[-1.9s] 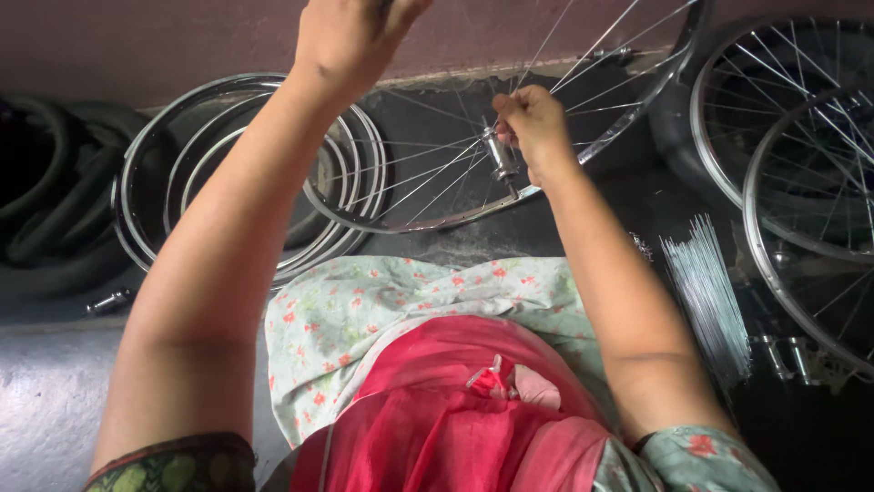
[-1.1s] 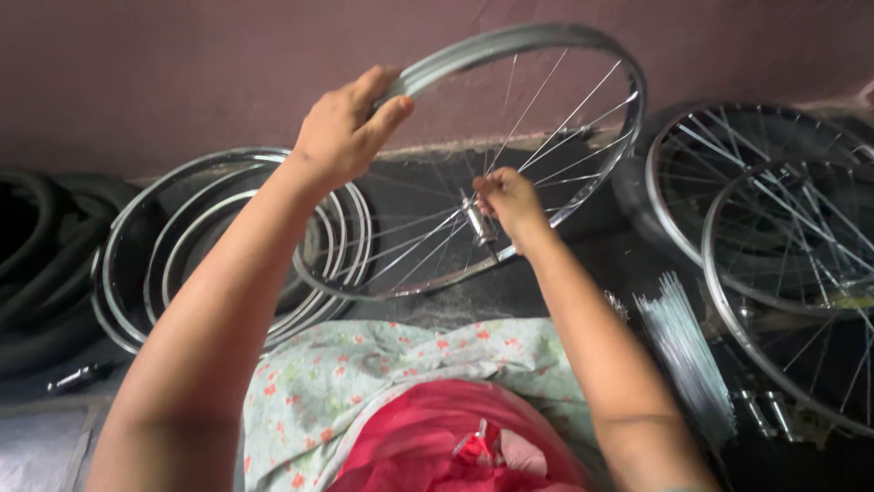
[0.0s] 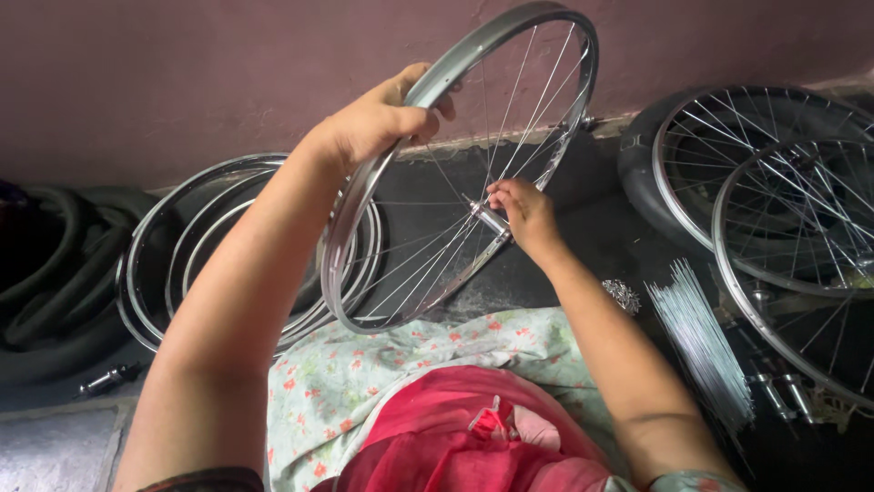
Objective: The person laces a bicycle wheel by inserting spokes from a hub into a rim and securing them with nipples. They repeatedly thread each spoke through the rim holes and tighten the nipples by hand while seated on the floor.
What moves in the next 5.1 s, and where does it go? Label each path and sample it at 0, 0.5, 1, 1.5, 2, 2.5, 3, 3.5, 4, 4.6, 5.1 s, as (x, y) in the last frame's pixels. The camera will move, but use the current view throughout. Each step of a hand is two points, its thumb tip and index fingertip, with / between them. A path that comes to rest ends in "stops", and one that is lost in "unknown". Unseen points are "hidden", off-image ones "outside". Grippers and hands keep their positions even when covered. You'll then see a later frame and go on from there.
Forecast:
partly laced silver bicycle wheel: (464, 184) (444, 200) (450, 210) (440, 185) (441, 179) (446, 179) (447, 178) (483, 181) (501, 197) (496, 203) (504, 198)
left hand: (427, 129)/(449, 94) (396, 200)/(423, 143) (381, 316)/(395, 252) (372, 242)/(382, 182) (373, 239)/(379, 175) (377, 247)/(383, 183) (399, 240)/(408, 173) (533, 242)/(527, 214) (538, 276)/(547, 273) (534, 279)/(542, 275) (547, 271)/(550, 268)
right hand: (501, 193)/(491, 192) (470, 209)/(457, 195) (567, 257)/(565, 246) (602, 278)/(600, 277) (606, 282)/(606, 281) (606, 291)/(605, 289) (584, 275)/(590, 271) (503, 338)/(505, 330) (516, 381)/(519, 371) (521, 390)/(522, 379) (591, 283)/(594, 274)

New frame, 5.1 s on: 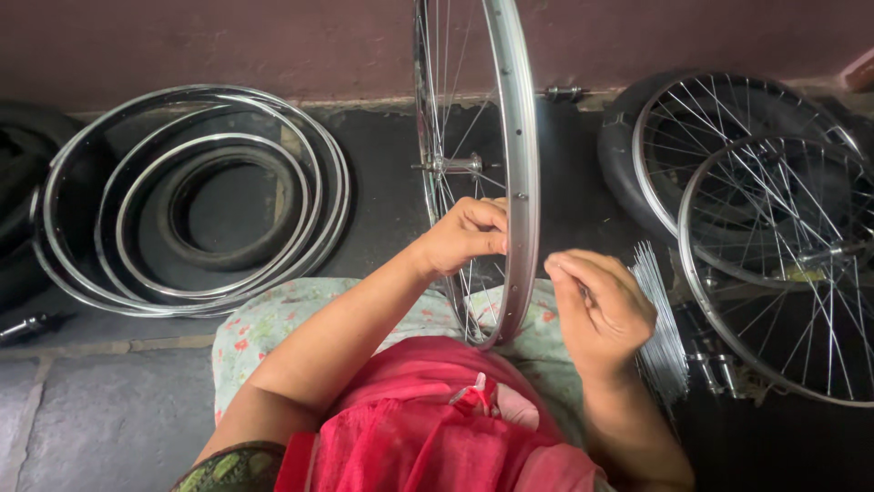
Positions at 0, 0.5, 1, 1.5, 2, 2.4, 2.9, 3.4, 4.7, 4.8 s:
small metal spoke nipple: (549, 262) (531, 248) (528, 252) (526, 248) (523, 254) (523, 259) stops
left hand: (511, 248)/(514, 246) (516, 251)/(521, 247) (517, 250)/(520, 251) (517, 252)/(522, 251) (512, 256)/(522, 248) (511, 254)/(530, 247) (506, 257)/(523, 251) (509, 261)/(522, 256) (503, 234)/(507, 221) (496, 223)/(497, 210)
right hand: (557, 268)/(562, 259) (530, 254)/(533, 246) (529, 252)/(533, 249) (526, 254)/(528, 248) (526, 274)/(520, 255) (530, 284)/(522, 258) (528, 293)/(554, 264) (520, 309)/(557, 276) (518, 309)/(538, 281) (517, 309)/(537, 281)

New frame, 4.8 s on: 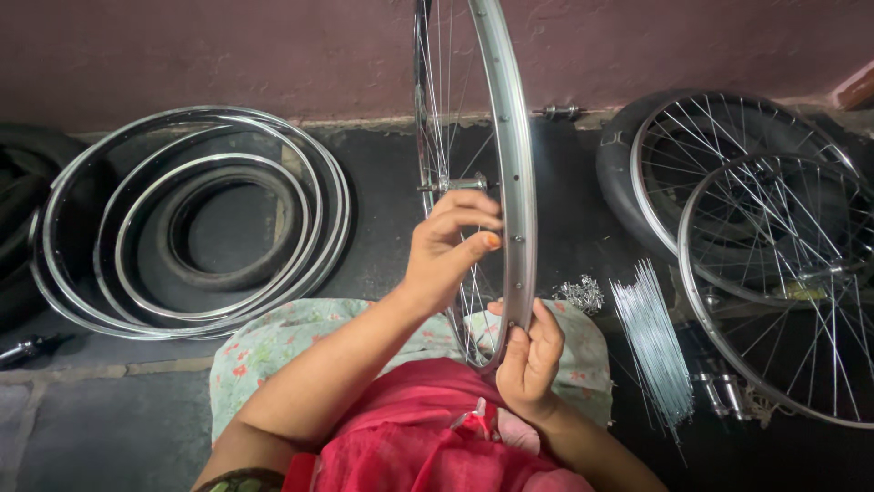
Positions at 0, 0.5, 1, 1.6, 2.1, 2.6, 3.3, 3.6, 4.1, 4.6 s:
partly laced silver bicycle wheel: (471, 182) (468, 180) (470, 173) (437, 178) (422, 184) (408, 185) (410, 177) (413, 180) (419, 178) (421, 178)
thin steel spoke: hidden hidden hidden hidden hidden hidden (599, 298) (479, 262) (521, 267) hidden
left hand: (495, 244)/(496, 231) (504, 237)/(513, 236) (486, 133)/(496, 122) (442, 164)/(414, 91) (342, 250)/(352, 177) (320, 292)/(284, 233) (315, 230)/(309, 159) (325, 236)/(320, 164) (322, 247)/(326, 173) (325, 236)/(328, 165)
right hand: (517, 330)/(537, 302) (515, 333)/(534, 305) (516, 332)/(534, 305) (430, 326)/(445, 285) (506, 263)/(506, 250) (630, 366)/(647, 368) (579, 297)/(569, 286) (472, 272)/(465, 261) (508, 282)/(498, 270) (438, 255)/(426, 240)

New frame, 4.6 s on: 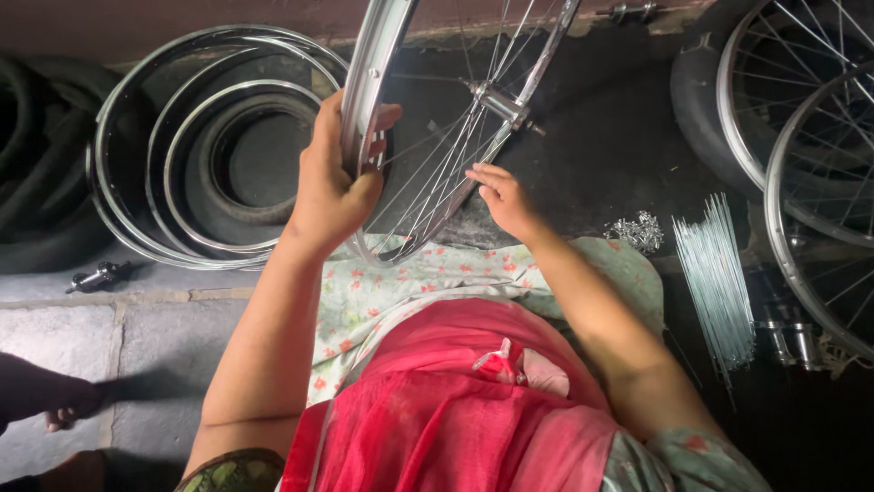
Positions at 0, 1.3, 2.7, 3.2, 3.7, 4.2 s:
partly laced silver bicycle wheel: (467, 98) (435, 91) (391, 93) (390, 94) (414, 92) (446, 109)
thin steel spoke: hidden (552, 148) (534, 156) (530, 151) (496, 139) (495, 126)
left hand: (362, 167)/(363, 84) (311, 171)/(297, 102) (267, 214)/(231, 134) (268, 217)/(233, 136) (310, 235)/(284, 159) (359, 261)/(326, 187)
right hand: (481, 187)/(469, 171) (575, 214)/(565, 195) (557, 160)/(541, 151) (552, 157)/(537, 149) (513, 145)/(503, 137) (478, 122)/(498, 107)

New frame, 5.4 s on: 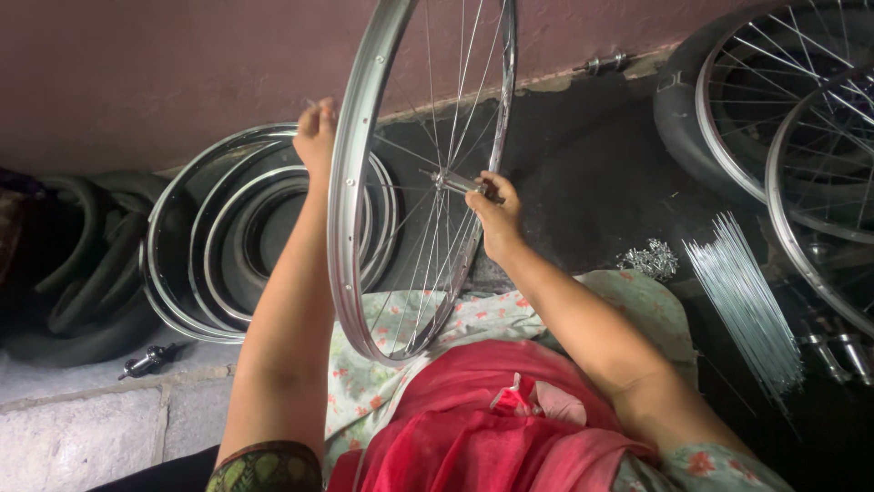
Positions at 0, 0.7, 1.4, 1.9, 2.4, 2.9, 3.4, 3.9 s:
partly laced silver bicycle wheel: (430, 175) (430, 172) (421, 170) (423, 176) (404, 176) (405, 179) (412, 178) (425, 177)
left hand: (332, 86)/(335, 80) (436, 31)/(373, 15) (368, 80)/(378, 58) (353, 272)/(329, 196) (345, 293)/(319, 248) (360, 319)/(364, 289) (356, 332)/(363, 312) (355, 306)/(358, 278)
right hand: (466, 187)/(481, 162) (455, 188)/(467, 163) (453, 187)/(462, 163) (469, 182)/(464, 179) (461, 186)/(454, 181) (461, 192)/(454, 187) (522, 217)/(531, 189) (615, 265)/(615, 246)

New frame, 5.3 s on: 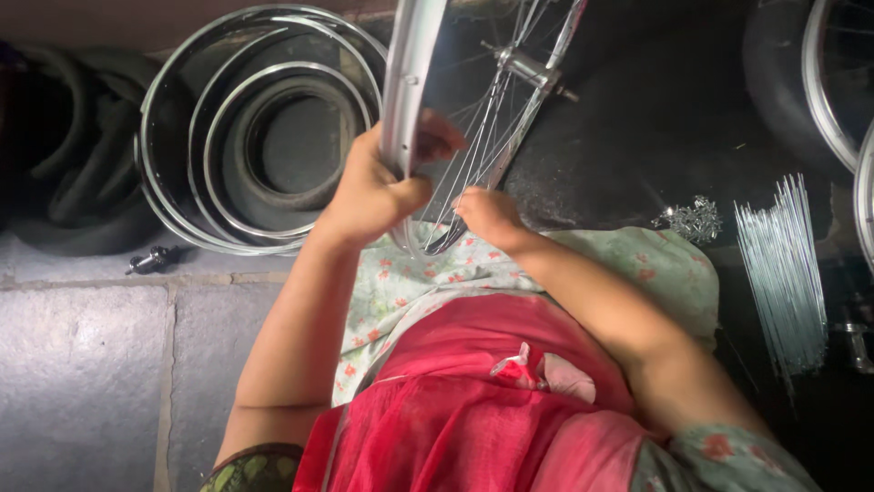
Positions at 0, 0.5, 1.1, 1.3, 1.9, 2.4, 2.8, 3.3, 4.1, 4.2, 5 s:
partly laced silver bicycle wheel: (492, 75) (496, 70) (491, 66) (481, 64) (478, 61) (512, 68) (512, 63) (514, 57) (508, 51) (514, 49) (505, 47)
left hand: (417, 181)/(442, 129) (417, 201)/(447, 154) (419, 182)/(449, 133) (415, 176)/(440, 121) (413, 176)/(439, 120) (443, 179)/(474, 128) (451, 164)/(481, 115) (457, 153)/(485, 105) (452, 134)/(459, 51) (447, 133)/(460, 57) (433, 129)/(445, 76)
right hand: (456, 202)/(456, 200) (441, 251)/(454, 215) (450, 237)/(459, 227) (463, 229)/(465, 225) (465, 224)/(471, 219) (463, 222)/(472, 212) (477, 219)/(479, 214) (486, 219)/(489, 216) (482, 231)/(486, 232) (489, 235)/(490, 233) (571, 227)/(568, 208)

